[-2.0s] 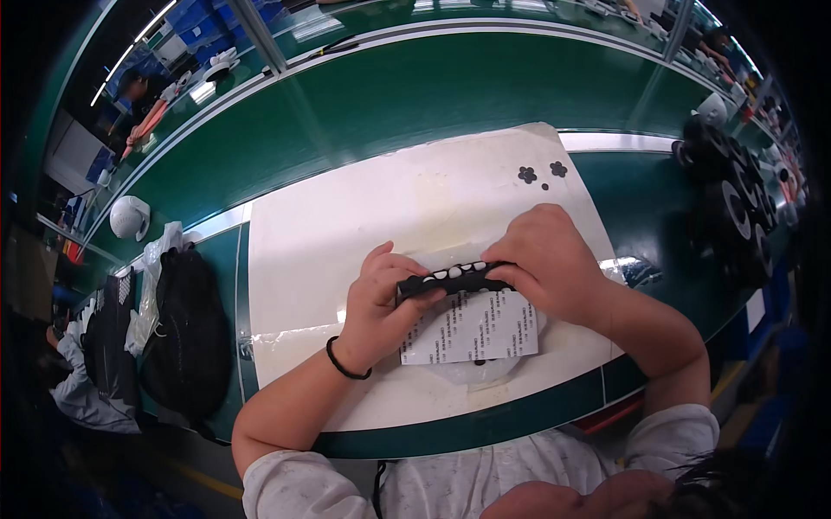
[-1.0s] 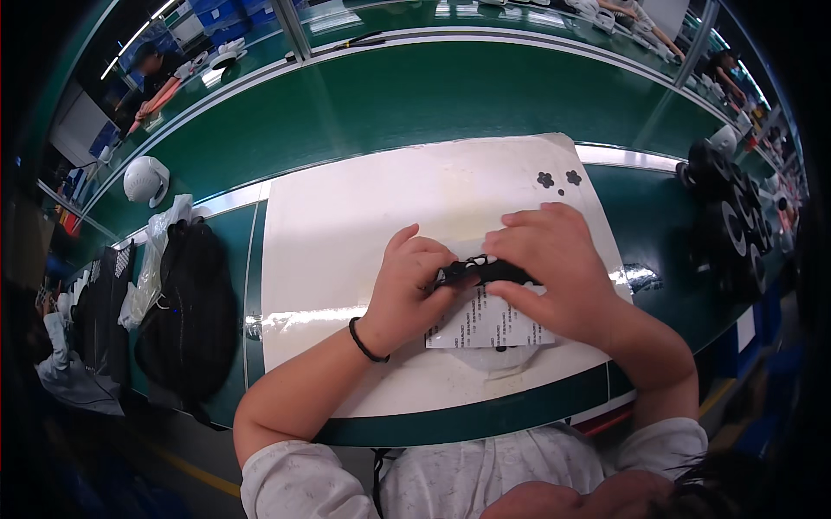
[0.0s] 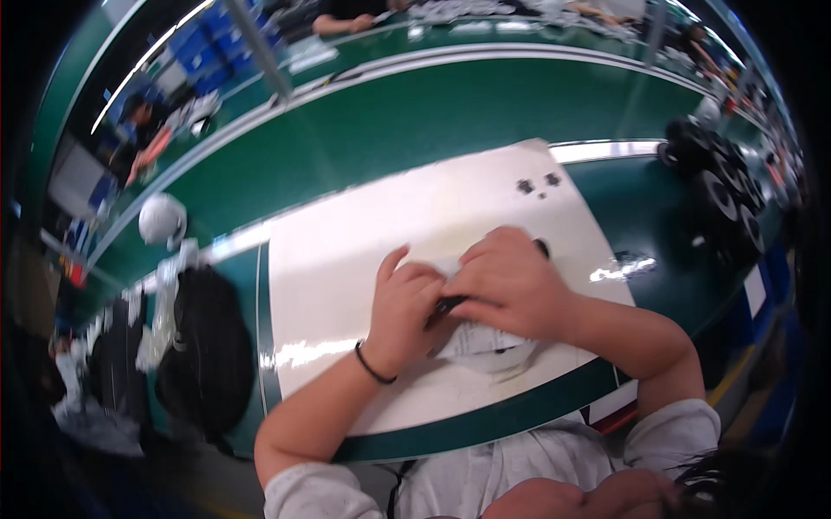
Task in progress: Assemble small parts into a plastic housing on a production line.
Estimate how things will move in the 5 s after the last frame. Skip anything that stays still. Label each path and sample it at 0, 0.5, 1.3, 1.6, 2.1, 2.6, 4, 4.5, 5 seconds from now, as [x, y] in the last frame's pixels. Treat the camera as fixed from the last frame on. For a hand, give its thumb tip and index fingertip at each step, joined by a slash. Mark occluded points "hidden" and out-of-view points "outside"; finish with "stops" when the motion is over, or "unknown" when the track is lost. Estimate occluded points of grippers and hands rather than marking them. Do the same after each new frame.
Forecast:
sheet of black adhesive pads: [475, 318] [469, 330] [458, 300] [459, 298] [460, 294] [454, 296] [446, 296] stops
left hand: [456, 312]/[455, 293] [434, 299]/[432, 286] [418, 288]/[410, 274] [422, 287]/[415, 271] [422, 285]/[411, 265] [419, 288]/[402, 265] [410, 290]/[390, 263] stops
right hand: [464, 312]/[458, 291] [467, 319]/[457, 274] [498, 294]/[468, 254] [494, 290]/[468, 253] [541, 208]/[520, 175] unknown

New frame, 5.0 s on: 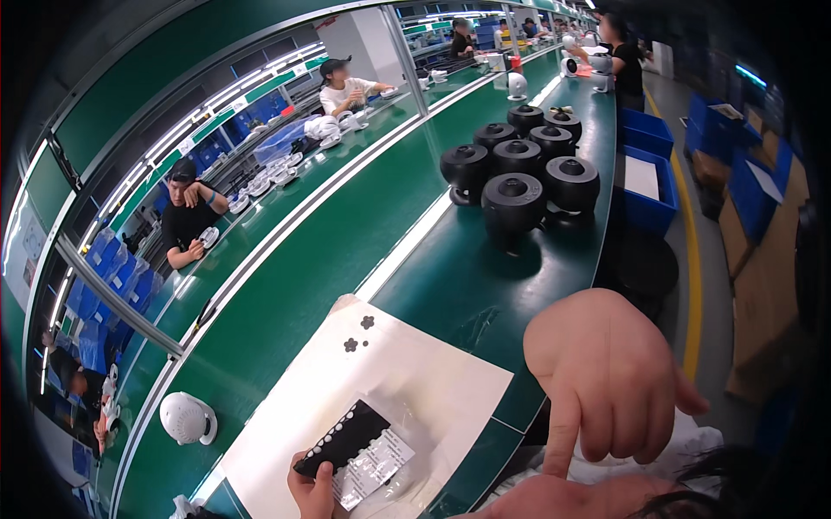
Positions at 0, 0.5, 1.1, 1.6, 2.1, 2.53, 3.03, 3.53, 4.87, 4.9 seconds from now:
white plastic camera housing: [187, 418] [187, 418] [187, 418] [187, 418] [187, 418] [187, 418] [187, 418] [187, 418] [267, 301] [271, 300]
left hand: [325, 464]/[304, 451] [321, 463]/[300, 452] [332, 465]/[325, 457] stops
right hand: [707, 407]/[640, 455] [707, 406]/[646, 452] [659, 448]/[606, 490] [668, 455]/[608, 484] [655, 451]/[603, 491] [649, 459]/[602, 494] [652, 459]/[602, 494] [632, 378]/[571, 446] [282, 340]/[278, 321] [283, 331]/[281, 317]

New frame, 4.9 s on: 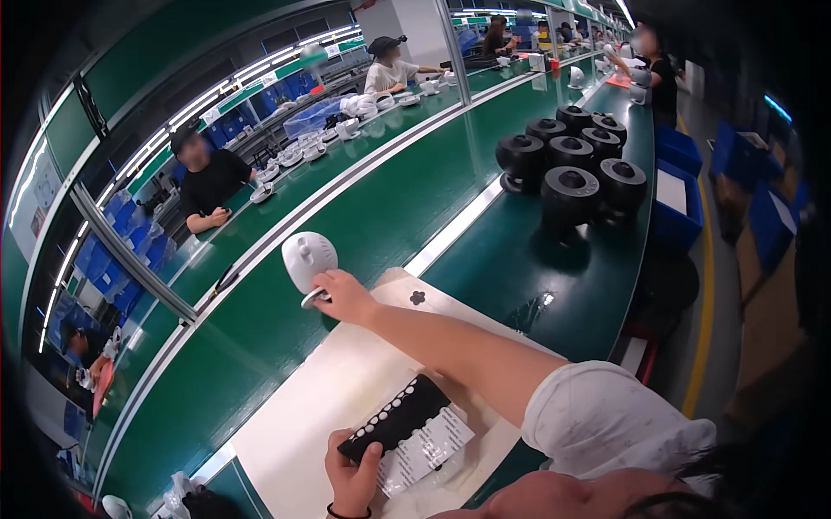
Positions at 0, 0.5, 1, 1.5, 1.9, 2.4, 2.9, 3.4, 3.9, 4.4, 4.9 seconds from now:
sheet of black adhesive pads: [409, 432] [407, 480] [448, 484] [443, 485] [421, 514] [422, 514] [428, 517] [444, 500] [427, 518] [443, 493] [462, 478]
white plastic camera housing: [310, 267] [385, 384] [405, 432] [391, 438] [394, 435] [394, 435] [394, 435] [394, 435] [394, 435] [394, 435] [405, 441]
left hand: [374, 444]/[360, 438] [374, 508]/[359, 492] [419, 506]/[407, 505] [418, 508]/[409, 513] [429, 507]/[419, 508] [432, 509]/[424, 503] [438, 512]/[428, 508] [443, 507]/[432, 504] [443, 507]/[425, 513] [436, 506]/[422, 505] [447, 509]/outside
right hand: [318, 302]/[318, 286] [382, 341]/[379, 340] [392, 409]/[398, 397] [399, 402]/[380, 369] [440, 505]/[428, 508] [441, 505]/[422, 505] [456, 510]/[450, 513] [438, 514]/[399, 517] outside [443, 503]/[412, 507] [400, 391]/[338, 342]

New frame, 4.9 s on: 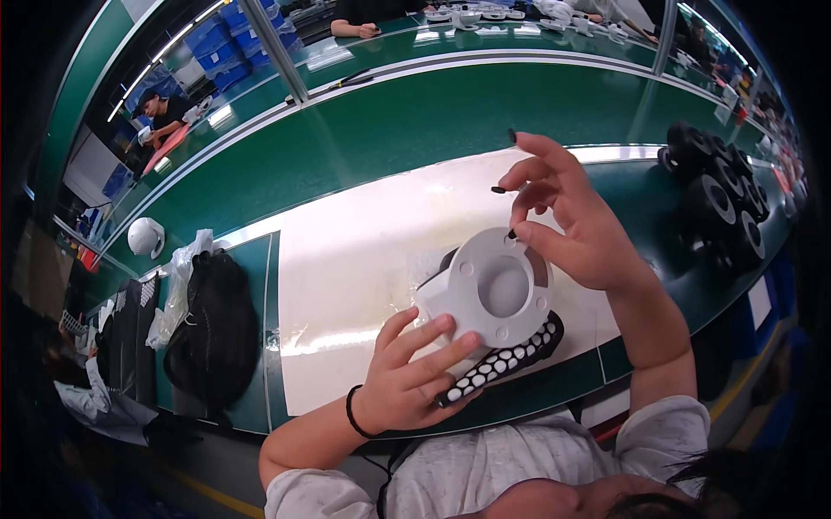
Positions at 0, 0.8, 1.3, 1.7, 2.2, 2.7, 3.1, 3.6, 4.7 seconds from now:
sheet of black adhesive pads: [504, 362] [506, 366] [500, 370] [496, 372] [510, 382] [501, 370] [503, 370] [506, 366] [516, 357]
white plastic camera housing: [487, 288] [488, 291] [479, 297] [471, 301] [486, 291] [486, 286] [485, 286] [486, 284] [496, 285]
small round black pad: [499, 189] [494, 215] [494, 267] [482, 266] [469, 265] stops
small round black pad: [512, 135] [516, 168] [509, 206] [515, 264] [518, 325] [510, 328] [508, 332] stops
right hand: [527, 231]/[512, 144] [535, 244]/[511, 168] [510, 272]/[507, 211] [505, 285]/[465, 262] [523, 333]/[527, 327] [519, 335]/[521, 332] [517, 340]/[518, 329] [531, 389]/[523, 330] [561, 305]/[563, 238]

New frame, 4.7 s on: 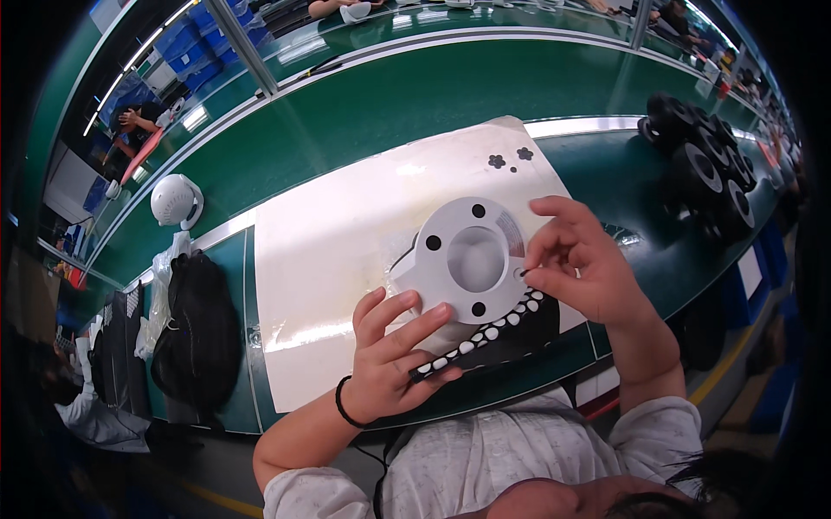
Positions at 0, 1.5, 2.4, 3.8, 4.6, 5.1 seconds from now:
sheet of black adhesive pads: [493, 337] [453, 311] [417, 292] [339, 251] [360, 252] [338, 245]
white plastic camera housing: [461, 262] [478, 83] [638, 77] stops
left hand: [453, 372]/[437, 354] [411, 303]/[413, 274] [363, 269]/[373, 266] [288, 240]/[304, 225] [305, 242]/[321, 235] [291, 247]/[305, 237]
right hand: [536, 280]/[532, 208] [471, 126]/[476, 117] [470, 257]/[453, 220] [510, 410]/[497, 390] [464, 361]/[455, 350] [443, 391]/[438, 384]

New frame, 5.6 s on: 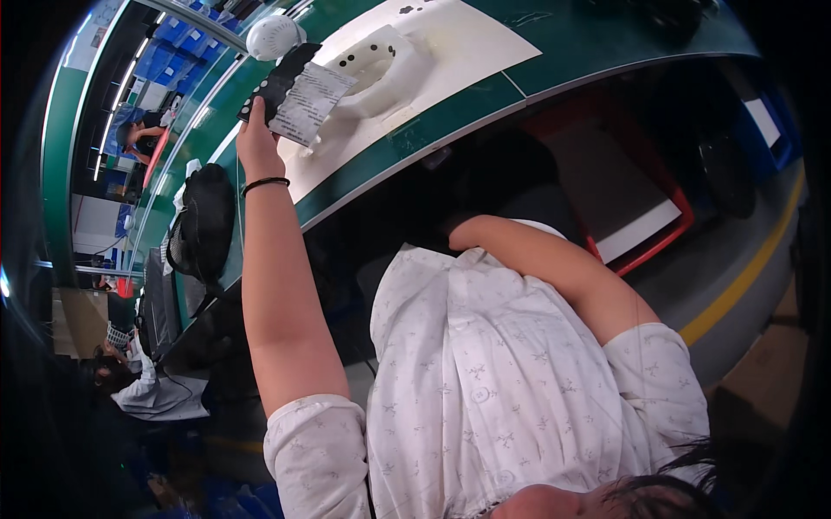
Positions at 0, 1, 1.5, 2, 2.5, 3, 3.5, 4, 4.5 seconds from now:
sheet of black adhesive pads: [299, 96] [304, 96] [318, 102] [344, 121] [346, 124] [349, 133] [345, 96] [334, 36] [325, 48]
white plastic camera housing: [275, 38] [275, 38] [275, 38] outside outside [327, 34] [349, 40] outside hidden
left hand: [258, 98]/[263, 100] [260, 99]/[269, 96] [272, 93]/[287, 87] [305, 113]/[330, 112] [318, 129]/[329, 112] [321, 135]/[327, 119] [307, 108]/[301, 92] [306, 52]/[294, 44] [301, 62]/[289, 63]
right hand: [453, 242]/[445, 239] [444, 231]/[440, 225] [497, 173]/[472, 189] [327, 43]/[334, 23] outside [349, 29]/[335, 22] [355, 21]/[355, 29] outside [336, 12]/[321, 2]

